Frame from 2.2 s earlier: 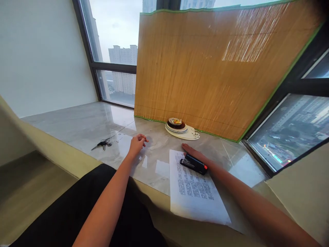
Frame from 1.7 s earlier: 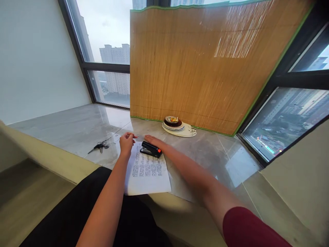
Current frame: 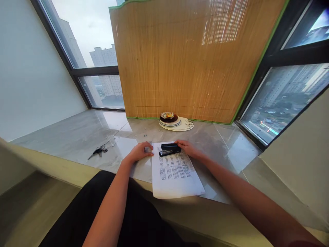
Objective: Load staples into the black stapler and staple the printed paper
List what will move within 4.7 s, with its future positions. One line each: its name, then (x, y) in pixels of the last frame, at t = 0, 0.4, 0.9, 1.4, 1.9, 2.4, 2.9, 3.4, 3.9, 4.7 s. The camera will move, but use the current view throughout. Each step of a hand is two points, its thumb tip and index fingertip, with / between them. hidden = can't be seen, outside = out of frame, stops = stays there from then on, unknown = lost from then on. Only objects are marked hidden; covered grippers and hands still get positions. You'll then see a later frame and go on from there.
small strip of staples: (145, 135) (145, 135) (145, 135) (145, 135) (145, 135) (145, 135) (145, 135) (146, 138) (146, 141) (155, 144)
small strip of staples: hidden hidden hidden hidden (153, 146) (173, 141) (189, 137) (187, 137) stops
left hand: (154, 155)/(154, 149) (154, 158)/(155, 145) (141, 137)/(149, 141) (149, 146)/(154, 144) (153, 145)/(155, 143) (164, 157)/(167, 149) (147, 136)/(147, 132) (145, 141)/(147, 141) (147, 141)/(148, 141) (158, 145)/(158, 142)
right hand: (177, 145)/(174, 146) (173, 147)/(171, 142) (173, 151)/(166, 151) (171, 154)/(166, 156) (171, 147)/(174, 141) (166, 158)/(164, 160) (188, 137)/(186, 138) (179, 138)/(176, 138) (170, 149)/(167, 140) (171, 149)/(167, 141)

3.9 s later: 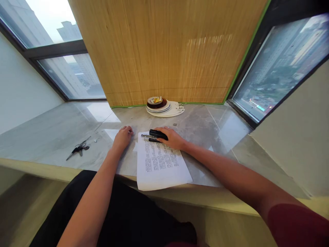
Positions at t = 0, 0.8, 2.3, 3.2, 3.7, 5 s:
black stapler: (158, 136) (159, 136) (161, 136) (193, 138) (189, 150) (178, 153)
printed paper sheets: (161, 161) (161, 161) (161, 161) (160, 157) (159, 155) (158, 155)
small strip of staples: (131, 132) (141, 135) (143, 138) hidden hidden hidden
left hand: (132, 132)/(134, 133) (144, 136)/(144, 132) (144, 138)/(145, 138) (154, 146)/(155, 137) (158, 148)/(161, 142) (169, 171)/(178, 166)
right hand: (158, 139)/(153, 130) (158, 139)/(153, 130) (160, 137)/(156, 130) (192, 139)/(185, 131) (189, 154)/(179, 146) (181, 156)/(168, 150)

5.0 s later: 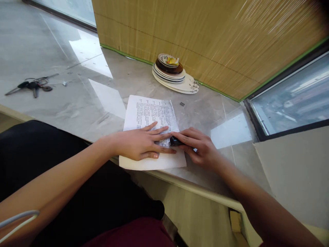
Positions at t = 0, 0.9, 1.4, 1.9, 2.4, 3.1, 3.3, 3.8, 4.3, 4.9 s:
black stapler: (181, 141) (186, 141) (189, 116) (163, 115) (177, 123) (122, 98) (132, 104) (155, 111) stops
printed paper sheets: (152, 132) (152, 132) (152, 132) (166, 143) (177, 148) (117, 120) (127, 126) (151, 136) stops
left hand: (160, 158)/(174, 156) (157, 156)/(175, 154) (149, 138)/(164, 129) (113, 91)/(120, 91) (107, 93)/(111, 91) (85, 79)/(82, 79) (83, 83)/(84, 81) (133, 109)/(138, 102) (138, 121)/(140, 108) (139, 116)/(140, 112)
right hand: (182, 145)/(170, 133) (184, 146)/(177, 134) (186, 114)/(187, 109) (160, 118)/(163, 116) (177, 116)/(174, 107) (120, 90)/(124, 83) (134, 94)/(133, 88) (154, 102)/(155, 103) (162, 115)/(160, 105) (174, 103)/(173, 113)

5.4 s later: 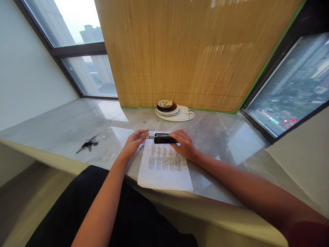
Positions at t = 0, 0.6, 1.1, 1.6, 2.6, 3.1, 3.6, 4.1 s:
small strip of staples: hidden (147, 142) (142, 139) (157, 146) (187, 128) hidden hidden hidden
small strip of staples: (144, 123) (144, 123) (144, 123) (144, 123) (144, 123) (146, 127) (148, 132) (154, 138)
left hand: (147, 142)/(149, 133) (146, 145)/(151, 140) (142, 141)/(145, 137) (158, 149)/(160, 143) (146, 127)/(147, 125) (142, 130)/(144, 131) (149, 131)/(150, 130) (157, 139)/(154, 138)
right hand: (171, 141)/(167, 138) (171, 144)/(166, 146) (170, 139)/(172, 135) (163, 150)/(158, 146) (188, 128)/(186, 128) (186, 125)/(183, 123) (179, 127)/(175, 128) (176, 129)/(174, 131)

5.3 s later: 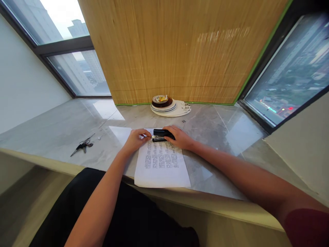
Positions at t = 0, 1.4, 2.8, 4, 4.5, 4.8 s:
black stapler: (163, 135) (164, 135) (165, 134) (187, 153) (181, 153) (179, 154)
printed paper sheets: (161, 158) (161, 158) (161, 158) (159, 152) stops
left hand: (151, 138)/(151, 138) (151, 137)/(153, 137) (152, 135)/(150, 133) (162, 151)/(167, 142) (160, 164)/(173, 165) (160, 165)/(172, 165)
right hand: (165, 138)/(161, 130) (165, 137)/(161, 131) (167, 136)/(164, 129) (191, 158)/(181, 149) (187, 156)/(174, 151) (185, 157)/(172, 152)

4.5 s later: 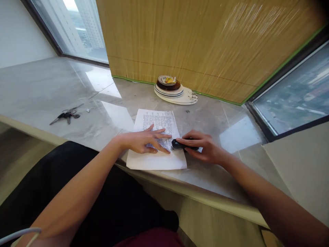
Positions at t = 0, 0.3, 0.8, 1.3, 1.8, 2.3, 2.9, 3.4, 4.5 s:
black stapler: (184, 144) (182, 144) (181, 145) (185, 146) (166, 125) (178, 131) (166, 127) (128, 122) (158, 125)
printed paper sheets: (156, 139) (156, 139) (156, 139) (156, 139) (156, 139) (179, 151) (170, 143) (132, 139) (160, 148)
left hand: (156, 151)/(170, 155) (156, 152)/(170, 155) (155, 153)/(169, 154) (155, 152)/(168, 155) (145, 115)/(149, 112) (132, 103)/(134, 102) (123, 99)/(126, 98) (106, 93)/(110, 92) (148, 131)/(149, 125)
right hand: (187, 148)/(176, 140) (185, 149)/(173, 141) (185, 150)/(171, 142) (186, 150)/(175, 139) (163, 128)/(163, 116) (180, 125)/(178, 120) (166, 118)/(167, 111) (132, 114)/(135, 105) (163, 127)/(162, 119)

